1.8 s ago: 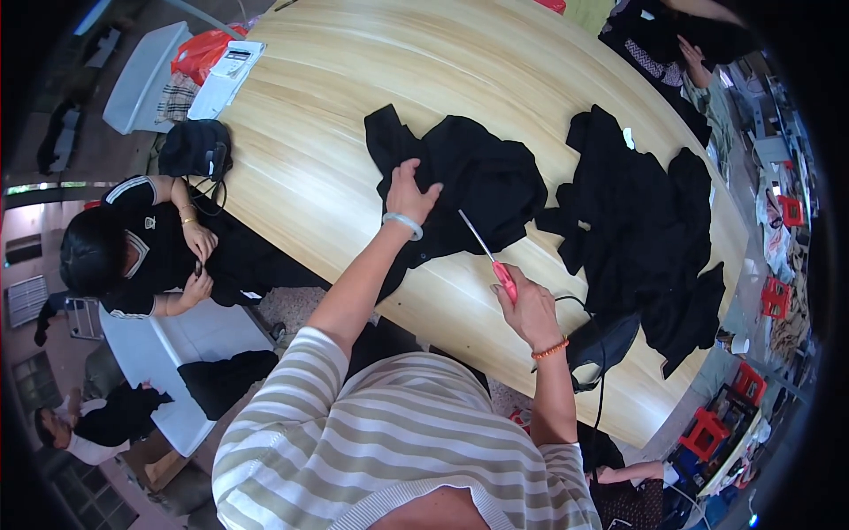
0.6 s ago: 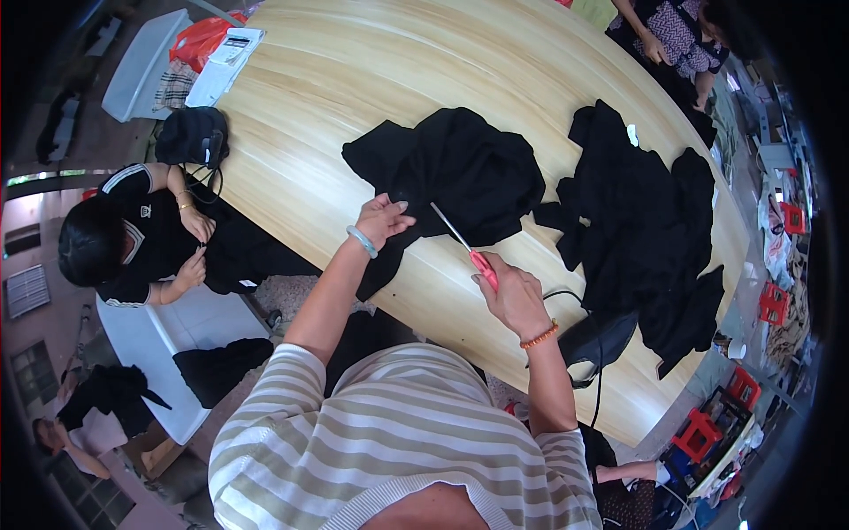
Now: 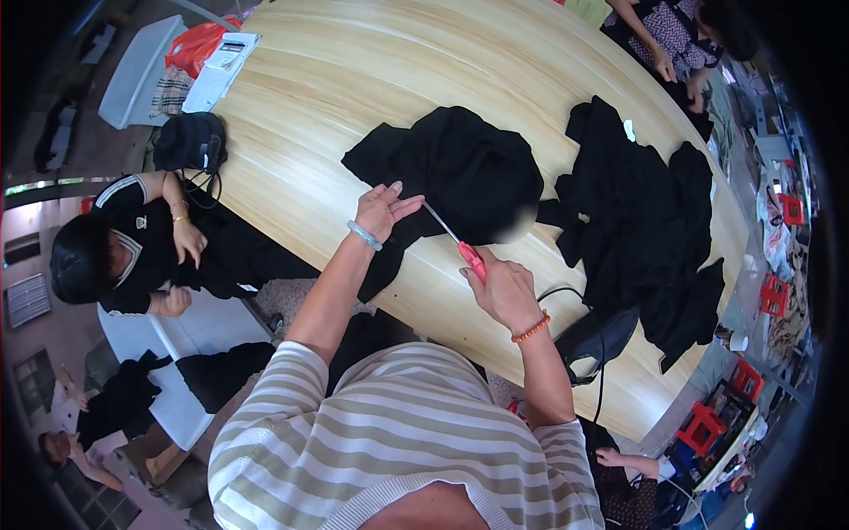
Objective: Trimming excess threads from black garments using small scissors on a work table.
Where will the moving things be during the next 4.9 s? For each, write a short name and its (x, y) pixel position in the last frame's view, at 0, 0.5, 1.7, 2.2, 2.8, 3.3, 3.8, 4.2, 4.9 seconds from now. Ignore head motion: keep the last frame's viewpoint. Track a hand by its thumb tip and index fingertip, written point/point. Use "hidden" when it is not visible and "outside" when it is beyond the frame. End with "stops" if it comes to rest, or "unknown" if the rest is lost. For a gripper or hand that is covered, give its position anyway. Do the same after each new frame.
red air blow gun with metal nozzle: (470, 256) (469, 250) hidden (543, 221) (542, 234) (568, 249) (566, 253) (544, 245) (513, 234)
black garment: (454, 176) (448, 174) (706, 206) (685, 188) hidden hidden hidden hidden hidden
black garment: hidden hidden (330, 145) (353, 135) (446, 168) (575, 162) hidden (721, 289) (465, 205)
left hand: (398, 184)/(394, 190) (398, 191)/(396, 198) (519, 222)/(521, 179) (365, 178)/(350, 169) (459, 263)/(481, 233) (489, 116)/(501, 88) unknown
right hand: (470, 273)/(477, 251) (463, 272)/(471, 250) (688, 245)/(692, 255) (536, 233)/(552, 217) (529, 244)/(545, 223) (554, 253)/(570, 238) (541, 255)/(562, 231) (553, 245)/(572, 216) (506, 244)/(516, 224)

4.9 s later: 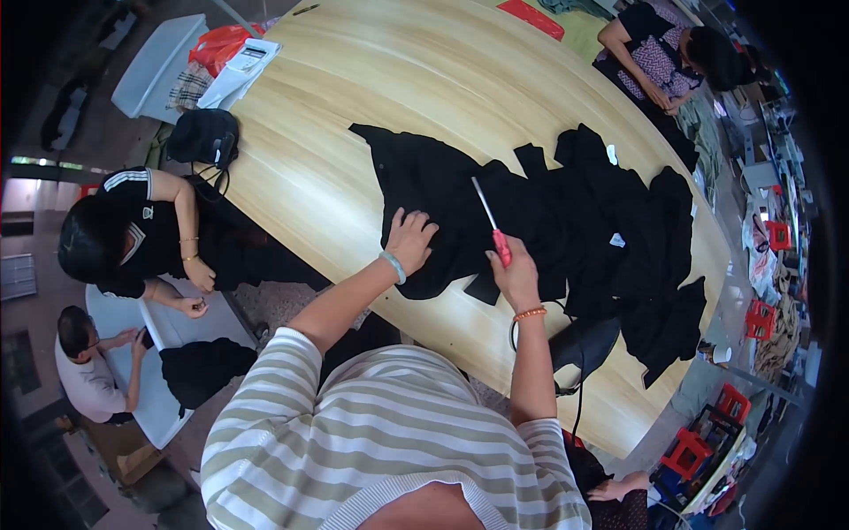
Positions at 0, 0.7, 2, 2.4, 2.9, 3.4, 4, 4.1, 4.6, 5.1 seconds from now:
red air blow gun with metal nozzle: (500, 244) (478, 269) (545, 228) (488, 258) (425, 288) (412, 296) (422, 248) (416, 240) (402, 227) (407, 229)
black garment: (458, 212) (448, 215) (427, 213) (421, 222) (418, 217) (422, 213) stops
left hand: (429, 250)/(432, 224) (387, 253)/(405, 232) (318, 271)/(307, 258) (382, 257)/(378, 227) (368, 252)/(370, 229) (345, 232)/(346, 221) (366, 192)/(363, 191) stops
right hand: (493, 252)/(503, 235) (465, 280)/(478, 258) (543, 245)/(549, 229) (482, 267)/(487, 247) (426, 301)/(433, 291) (416, 306)/(416, 291) (420, 259)/(425, 245) (416, 251)/(422, 240) (403, 239)/(412, 231) (406, 240)/(416, 233)

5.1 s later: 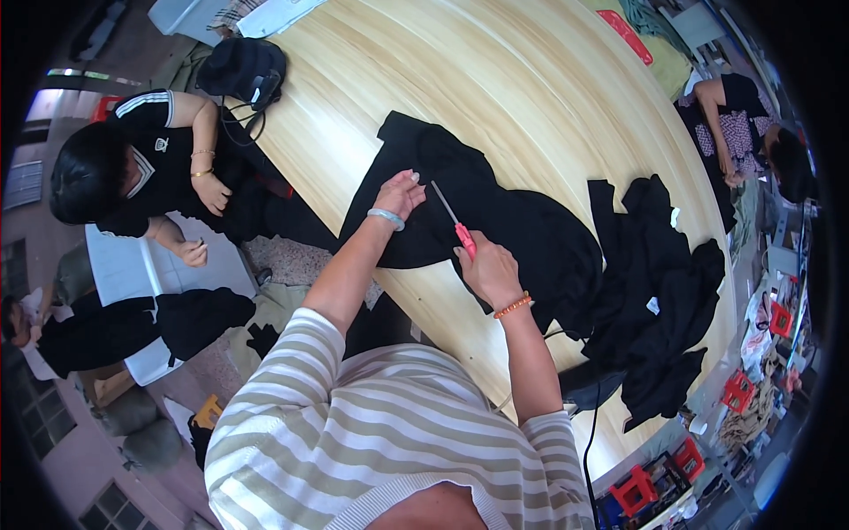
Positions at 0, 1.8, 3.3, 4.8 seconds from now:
red air blow gun with metal nozzle: (464, 238) hidden (536, 209) (460, 215)
black garment: (480, 215) (606, 233) (651, 258) (651, 258)
black garment: hidden (361, 116) (447, 176) (423, 180)
left hand: (415, 176)/(413, 172) (607, 325)/(586, 316) (421, 248)/(424, 242) (398, 231)/(395, 216)
right hand: (462, 250)/(472, 244) (627, 285)/(645, 274) (524, 221)/(541, 199) (451, 234)/(464, 201)

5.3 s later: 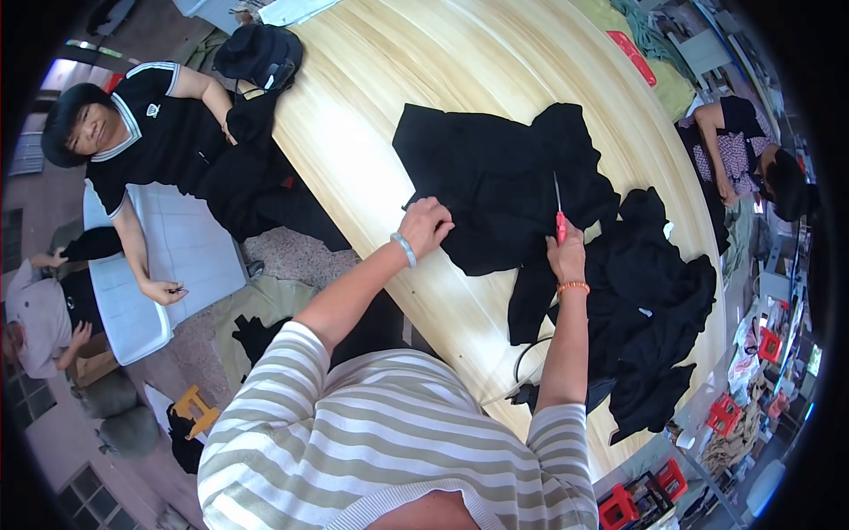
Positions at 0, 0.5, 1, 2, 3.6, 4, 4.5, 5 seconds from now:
red air blow gun with metal nozzle: (561, 225) (527, 285) (505, 299) (503, 279) (443, 287) (444, 284) (438, 272) (430, 264)
left hand: (446, 228)/(446, 222) (475, 217)/(468, 192) (463, 219)/(454, 221) (471, 199)/(459, 202) (250, 517)/(242, 517) outside unknown
right hand: (550, 239)/(565, 218) (519, 292)/(531, 267) (500, 307)/(509, 285) (498, 288)/(507, 272) (436, 301)/(452, 265) (441, 294)/(456, 263) (434, 281)/(447, 250) (428, 273)/(440, 243)

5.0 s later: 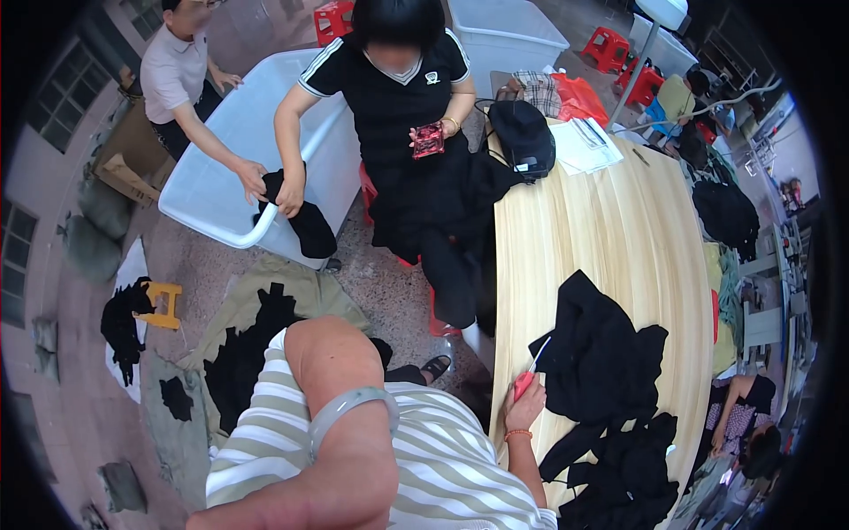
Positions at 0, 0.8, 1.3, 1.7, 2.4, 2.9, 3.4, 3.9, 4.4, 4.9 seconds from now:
red air blow gun with metal nozzle: (523, 384) (523, 385) (523, 384) (523, 383) (519, 389) (518, 411) (505, 409) (518, 416) stops
black garment: (600, 358) (600, 358) (600, 358) (600, 358) (600, 358) (600, 358) (601, 363) (602, 360) (605, 363) (620, 365)
left hand: outside outside outside outside (532, 403)/(546, 391) (554, 350)/(556, 348) (563, 348)/(570, 341) (567, 339)/(573, 336) (577, 363)/(596, 360) (598, 383)/(602, 379)
right hand: (512, 389)/(539, 374) (512, 389)/(539, 375) (514, 389)/(541, 375) (513, 390)/(540, 376) (512, 400)/(536, 380) (505, 422)/(531, 403) (493, 421)/(515, 398) (600, 399)/(599, 396) (612, 414)/(609, 411) (596, 401)/(608, 394)

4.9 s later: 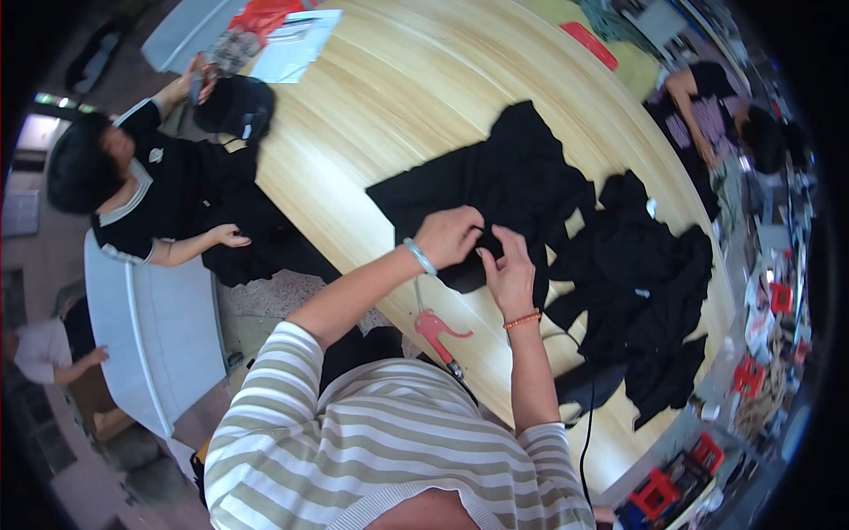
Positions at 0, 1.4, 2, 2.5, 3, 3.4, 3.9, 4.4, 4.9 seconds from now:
left hand: (479, 233)/(479, 226) (479, 278)/(489, 251) (491, 262)/(490, 265) (487, 264)/(480, 268) (478, 272)/(482, 260) (481, 273)/(481, 267) (487, 268)/(487, 264) (481, 276)/(483, 270) (481, 282)/(484, 276)
right hand: (494, 251)/(502, 233) (508, 250)/(507, 253) (506, 249)/(507, 248) (501, 270)/(502, 260) (493, 274)/(493, 265) (496, 278)/(493, 271) (499, 274)/(494, 270) (491, 281)/(489, 279) (493, 282)/(495, 282)

